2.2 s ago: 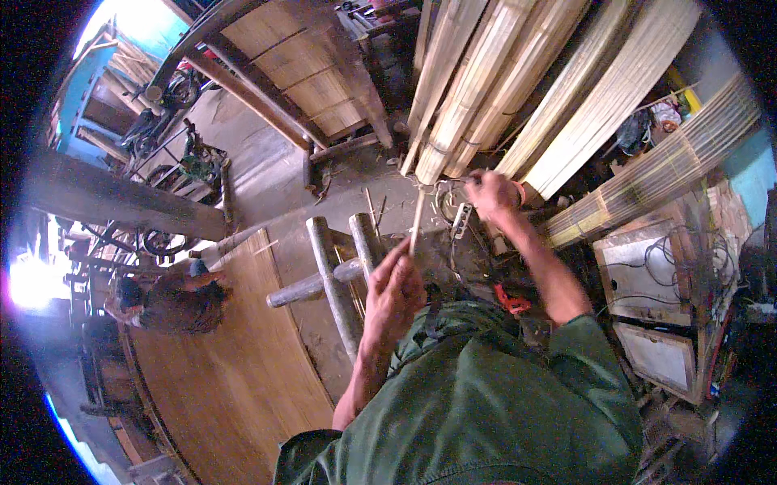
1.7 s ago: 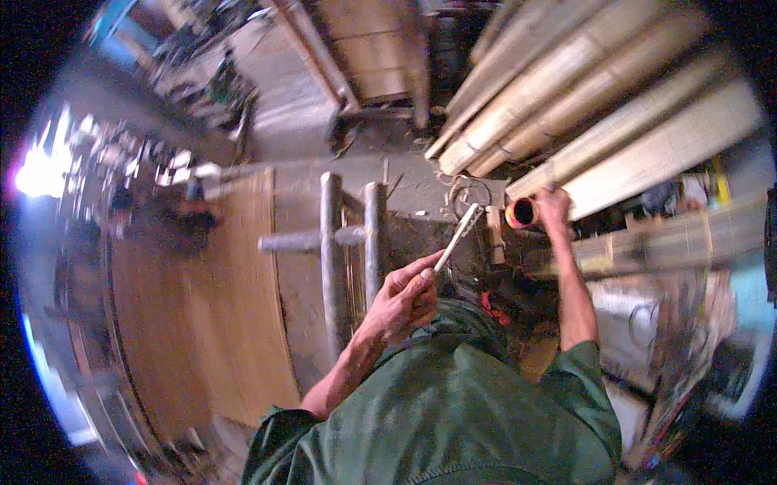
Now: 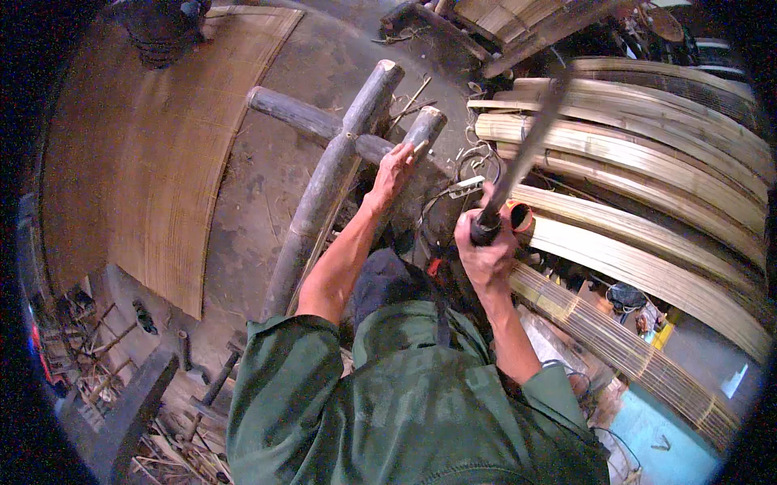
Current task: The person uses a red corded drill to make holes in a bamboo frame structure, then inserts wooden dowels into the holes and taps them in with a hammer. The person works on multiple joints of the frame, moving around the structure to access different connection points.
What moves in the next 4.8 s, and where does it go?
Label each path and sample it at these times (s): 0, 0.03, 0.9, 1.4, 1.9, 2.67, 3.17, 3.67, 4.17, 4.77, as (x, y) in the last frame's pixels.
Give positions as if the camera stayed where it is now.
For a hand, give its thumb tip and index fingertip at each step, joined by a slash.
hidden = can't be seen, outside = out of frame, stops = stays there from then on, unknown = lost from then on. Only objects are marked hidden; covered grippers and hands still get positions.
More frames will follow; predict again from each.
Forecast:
machete with black handle: (524, 155) (527, 163) (644, 239) (471, 210) (437, 175) (531, 231) (462, 209) (431, 179) (428, 169) (421, 179)
left hand: (413, 153)/(412, 157) (414, 155)/(413, 157) (413, 163)/(413, 151) (415, 164)/(415, 150) (413, 166)/(413, 150) (412, 164)/(414, 149) (411, 166)/(412, 154) (409, 165)/(412, 149) (402, 161)/(407, 146) (404, 169)/(406, 156)
right hand: (461, 223)/(486, 197) (457, 221)/(476, 205) (514, 198)/(521, 187) (457, 216)/(470, 207) (441, 230)/(453, 218) (454, 209)/(463, 201) (438, 232)/(445, 222) (432, 236)/(444, 226) (435, 226)/(447, 218) (430, 235)/(443, 225)

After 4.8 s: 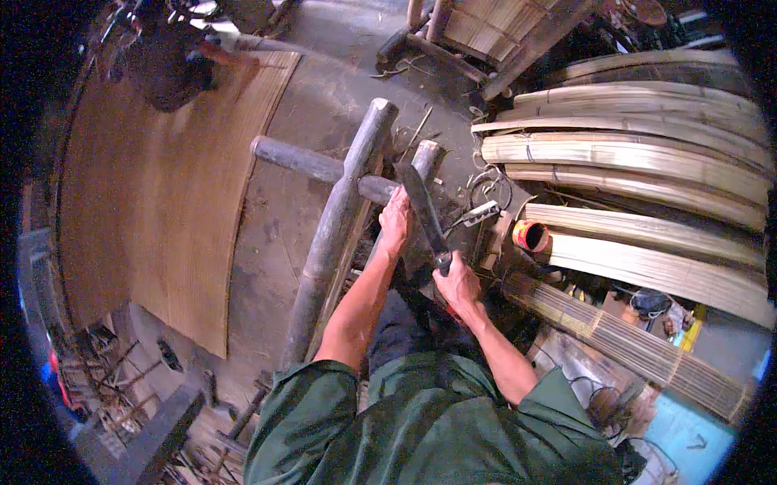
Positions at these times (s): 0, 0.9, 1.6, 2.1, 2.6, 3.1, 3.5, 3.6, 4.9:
machete with black handle: (425, 213) (422, 175) (401, 192) (401, 192) (415, 189) (485, 206) (527, 191) (556, 197) (436, 261)
thin bamboo dowel stick: (412, 195) (409, 197) (391, 204) (394, 207) (391, 206) (420, 254) (487, 274) (486, 256) (498, 277)
left hand: (409, 205)/(409, 191) (403, 196)/(396, 200) (381, 212)/(378, 214) (382, 215)/(380, 216) (377, 216)/(376, 220) (397, 267)/(402, 260) (471, 293)/(469, 298) (470, 281)/(475, 288) (484, 310)/(480, 314)
right hand: (439, 269)/(452, 257) (423, 211)/(426, 213) (410, 221)/(416, 214) (413, 227)/(419, 222) (421, 226)/(423, 232) (474, 252)/(482, 244) (508, 242)/(500, 246) (532, 253)/(537, 245) (493, 279)/(500, 261)

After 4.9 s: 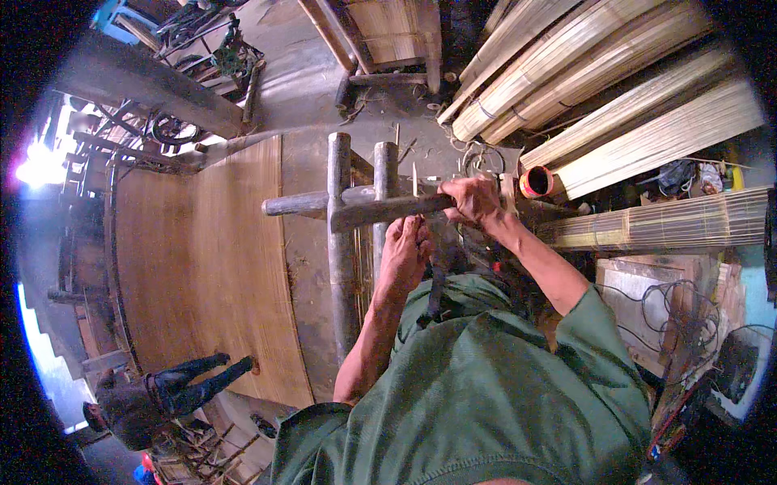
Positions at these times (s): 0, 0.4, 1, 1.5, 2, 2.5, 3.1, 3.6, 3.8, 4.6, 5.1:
machete with black handle: (391, 210) (393, 204) (405, 197) (423, 161) (545, 143) (551, 135) (422, 174) (432, 201) (424, 202) (291, 206) (232, 247)
thin bamboo dowel stick: (415, 188) (417, 185) (431, 180) (428, 189) (432, 216) (421, 230) (361, 223) (322, 202) (323, 204) (336, 205) (337, 205)
left hand: (417, 217)/(424, 225) (420, 208)/(429, 218) (435, 207)/(441, 216) (426, 207)/(436, 214) (420, 240)/(426, 255) (413, 253)/(422, 268) (358, 218)/(363, 221) (321, 196)/(318, 197) (322, 197)/(320, 198) (336, 202)/(337, 201) (335, 209)/(336, 204)
right hand: (444, 204)/(448, 190) (455, 208)/(453, 194) (456, 206)/(458, 192) (469, 183)/(472, 172) (530, 154)/(533, 162) (546, 141)/(549, 147) (452, 214)/(451, 182) (448, 238)/(453, 219) (442, 240)/(447, 219) (345, 229)/(347, 212) (321, 234)/(313, 213)

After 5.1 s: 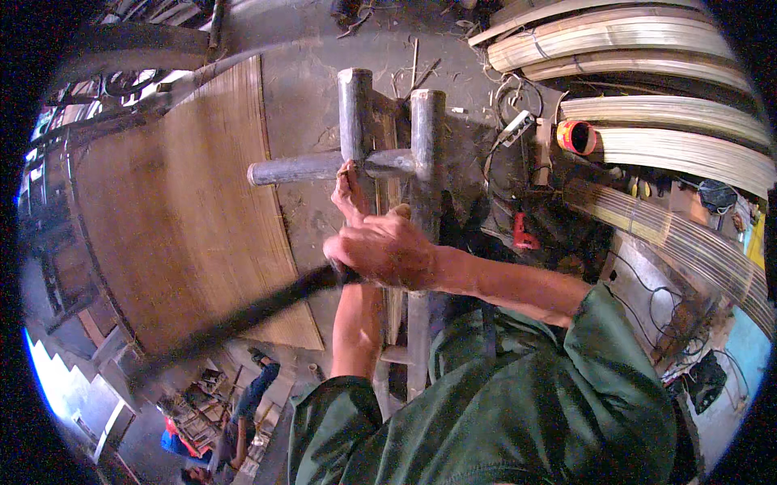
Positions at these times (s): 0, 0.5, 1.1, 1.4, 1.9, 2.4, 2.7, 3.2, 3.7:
machete with black handle: (237, 324) (340, 190) (290, 207) (352, 179) (292, 219) (258, 298) (309, 189) (259, 278) (313, 314)
left hand: (351, 177)/(349, 166) (358, 166)/(359, 159) (355, 173)/(350, 168) (361, 187)/(348, 178) (379, 216)/(348, 203) (379, 204)/(341, 196) (378, 206)/(341, 195) (372, 217)/(345, 205) (376, 209)/(343, 197)
right hand: (356, 267)/(342, 242) (408, 216)/(410, 196) (374, 230)/(376, 200) (410, 219)/(416, 194) (378, 237)/(373, 209) (361, 240)/(350, 214) (389, 221)/(395, 198) (352, 247)/(343, 223) (372, 226)/(366, 212)

